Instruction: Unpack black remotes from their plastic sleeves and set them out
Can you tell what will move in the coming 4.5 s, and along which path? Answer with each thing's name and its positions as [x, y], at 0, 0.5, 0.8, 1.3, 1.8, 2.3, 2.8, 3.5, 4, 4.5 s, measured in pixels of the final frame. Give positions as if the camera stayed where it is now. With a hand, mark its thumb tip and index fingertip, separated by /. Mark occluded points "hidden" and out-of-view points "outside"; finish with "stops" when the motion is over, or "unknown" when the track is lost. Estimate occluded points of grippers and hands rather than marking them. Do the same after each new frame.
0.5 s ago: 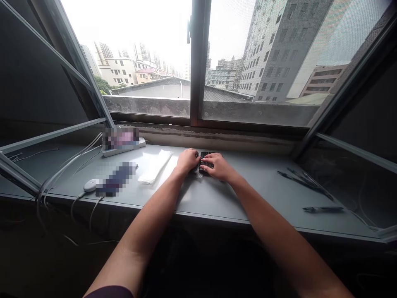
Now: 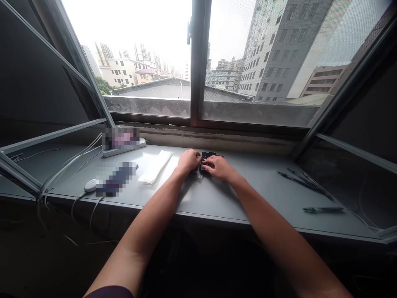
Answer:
black remote with round button pad: hidden [195, 168] [195, 166] [199, 156] [206, 150] [192, 142] [205, 154] [207, 161] [209, 164] [211, 166]
clear plastic sleeve: hidden [194, 168] [194, 166] [199, 154] [205, 148] [190, 140] [203, 146] [203, 151] [203, 149] [202, 147]
left hand: [200, 157]/[201, 157] [196, 157]/[200, 157] [195, 157]/[199, 158] [195, 146]/[198, 147] [201, 143]/[199, 142] [189, 136]/[185, 137] [204, 142]/[202, 145] [198, 138]/[203, 142] [202, 140]/[205, 146] [202, 140]/[202, 146]
right hand: [203, 167]/[202, 165] [195, 180]/[197, 169] [198, 176]/[196, 175] [205, 156]/[206, 156] [210, 148]/[213, 150] [206, 153]/[210, 147] [204, 154]/[201, 158] [200, 162]/[203, 164] stops

